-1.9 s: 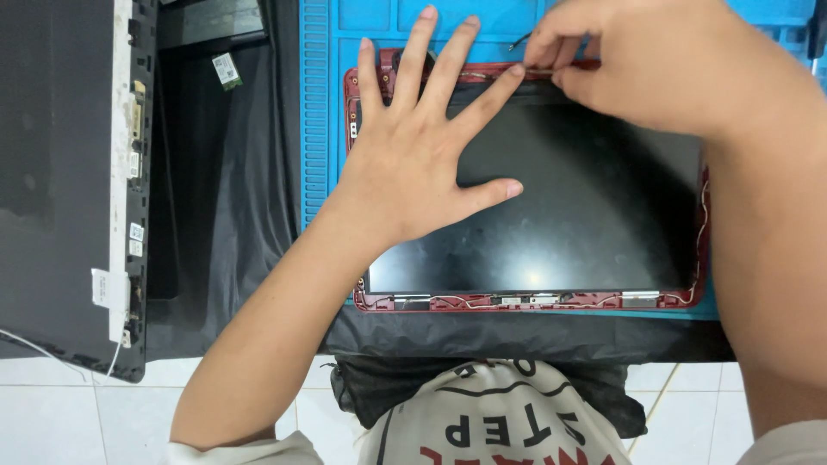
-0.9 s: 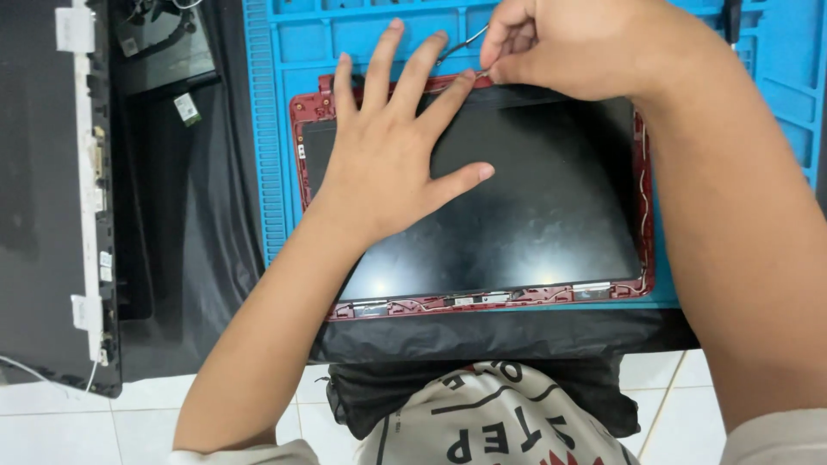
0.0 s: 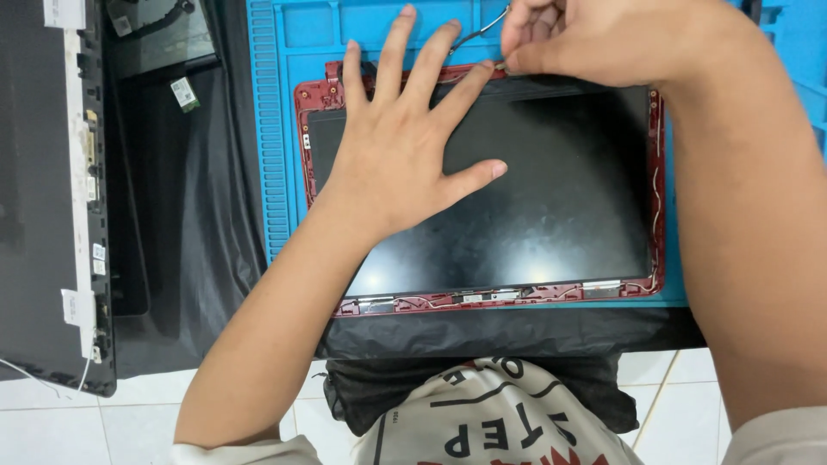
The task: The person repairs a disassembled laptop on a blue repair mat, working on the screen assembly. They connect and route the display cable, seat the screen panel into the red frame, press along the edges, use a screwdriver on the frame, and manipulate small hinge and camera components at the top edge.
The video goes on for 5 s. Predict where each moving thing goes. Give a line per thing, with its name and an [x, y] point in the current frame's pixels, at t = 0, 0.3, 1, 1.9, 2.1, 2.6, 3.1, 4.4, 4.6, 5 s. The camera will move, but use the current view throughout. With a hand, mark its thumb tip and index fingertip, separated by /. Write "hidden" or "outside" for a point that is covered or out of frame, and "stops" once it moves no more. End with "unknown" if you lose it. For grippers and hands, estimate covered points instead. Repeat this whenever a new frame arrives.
display cable: [500, 66] [499, 63] [498, 66] [499, 64] [501, 68] [499, 67] [501, 67] [505, 67] [516, 64] [528, 56]
right hand: [516, 60]/[512, 56] [519, 69]/[518, 57] [523, 53]/[521, 48] [502, 58]/[521, 40] [501, 59]/[520, 40] [504, 59]/[524, 43] [503, 65]/[530, 46] [508, 63]/[544, 36] unknown

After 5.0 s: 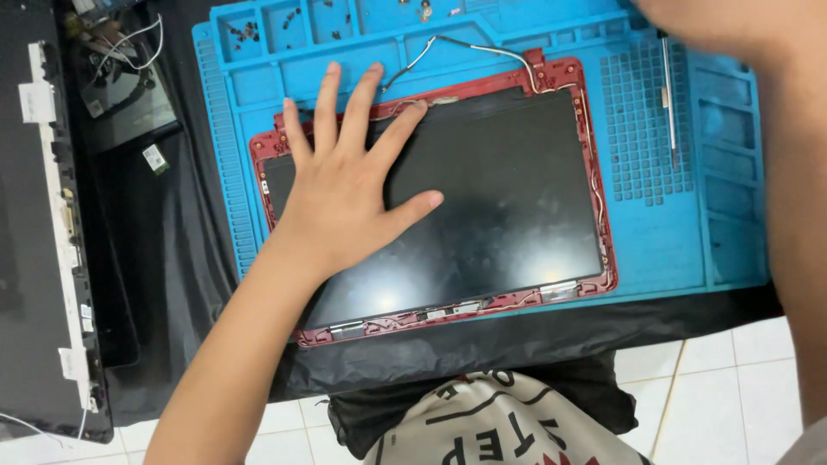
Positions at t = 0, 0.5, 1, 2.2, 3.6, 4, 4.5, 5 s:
black-handled screwdriver: [663, 36] [663, 36] [663, 36] [663, 36] [663, 36] [663, 36] [659, 54] outside
small blue magnet with screws: hidden [578, 50] [536, 115] [511, 113] hidden [539, 163] stops
display cable: [430, 102] [376, 117] stops
left hand: [438, 202]/[418, 109] [524, 144]/[515, 58] [528, 126]/[527, 94] [511, 122]/[498, 102] [544, 148]/[542, 111] [519, 114]/[529, 93] [524, 127]/[506, 112] [531, 130]/[515, 111]

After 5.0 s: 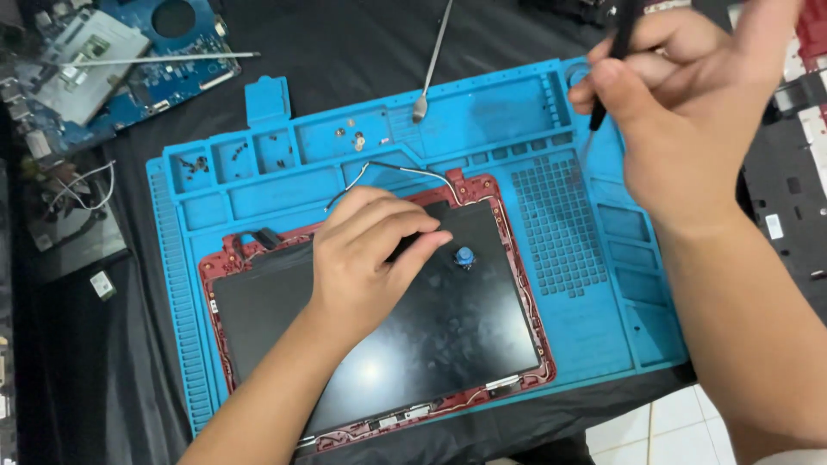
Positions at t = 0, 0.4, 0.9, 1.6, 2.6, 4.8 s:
black-handled screwdriver: [603, 101] [607, 121] [616, 124] [602, 140] [591, 158] hidden
left hand: [447, 236]/[429, 224] [451, 239]/[430, 228] [453, 236]/[434, 228] [449, 233]/[431, 224] [442, 225]/[424, 221] [346, 370]/[333, 314]
right hand: [624, 87]/outside [650, 80]/outside [687, 89]/[770, 29] [667, 100]/[661, 104] [669, 132]/[659, 122] unknown

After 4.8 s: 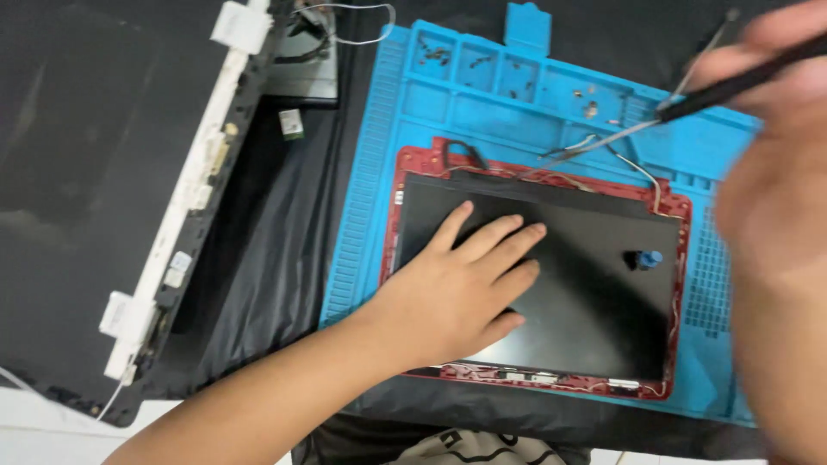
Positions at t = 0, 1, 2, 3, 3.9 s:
black-handled screwdriver: hidden [506, 112] [490, 139] [467, 133] [466, 145]

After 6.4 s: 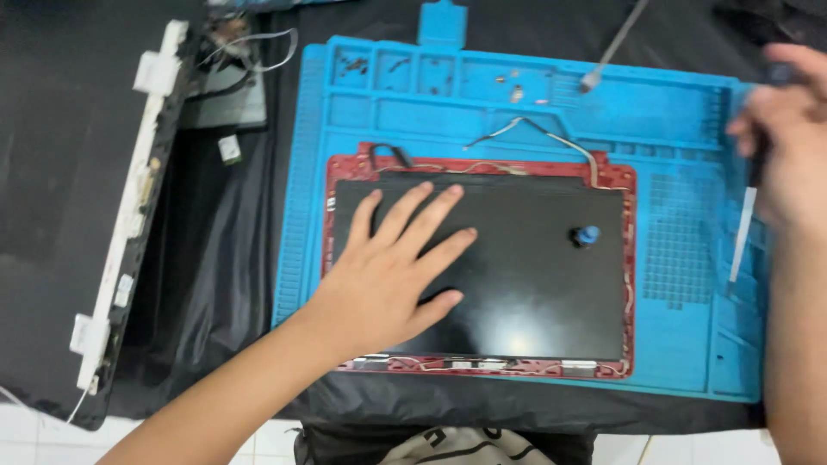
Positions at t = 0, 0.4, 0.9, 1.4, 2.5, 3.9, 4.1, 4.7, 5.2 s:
black-handled screwdriver: [756, 171] [728, 185] [709, 206] [687, 203] [699, 212] [674, 165] [685, 162] [717, 142] [698, 111]
metal laptop hinge: hidden hidden [788, 24] [788, 24] outside [603, 181] [605, 171] [619, 189] [590, 151]
metal laptop hinge: hidden hidden hidden hidden hidden [604, 161] [617, 162] [634, 149] [634, 149]
left hand: [456, 303]/[467, 234] [499, 294]/[526, 224] [605, 273]/[617, 258] [775, 92]/[775, 79] outside [579, 192]/[586, 175] [583, 198]/[587, 181] [589, 197]/[600, 177] [567, 163]/[569, 150]
right hand: [769, 100]/[776, 75] [699, 137]/[725, 98] [672, 157]/[694, 112] [664, 157]/[677, 137] [684, 147]/[698, 117] [623, 181]/[635, 153] [626, 181]/[639, 158] [667, 156]/[667, 160] [655, 134]/[664, 109]

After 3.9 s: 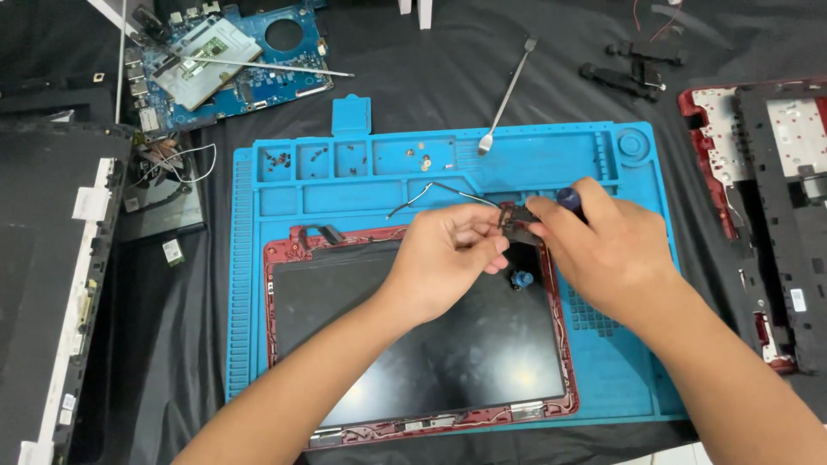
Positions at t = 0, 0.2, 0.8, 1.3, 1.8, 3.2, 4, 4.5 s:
black-handled screwdriver: [571, 207] [577, 203] [595, 183] [581, 155] [557, 158] stops
metal laptop hinge: [519, 230] [518, 221] [531, 237] [504, 204] hidden hidden [502, 217] [497, 234]
metal laptop hinge: [514, 213] [524, 212] [531, 201] [531, 201] [528, 187] [520, 181] [535, 208] [541, 222]
left hand: [503, 243]/[508, 225] [507, 248]/[509, 231] [509, 247]/[515, 227] [487, 219]/[488, 205] [486, 228]/[492, 205] [495, 248]/[495, 204] [488, 226]/[493, 204] [489, 236]/[484, 220]
right hand: [535, 227]/[535, 203] [536, 227]/[538, 207] [559, 202]/[561, 205] [553, 180]/[553, 158] [543, 188]/[540, 172] [529, 188]/[531, 171] [533, 209]/[543, 201] [525, 215]/[530, 201]

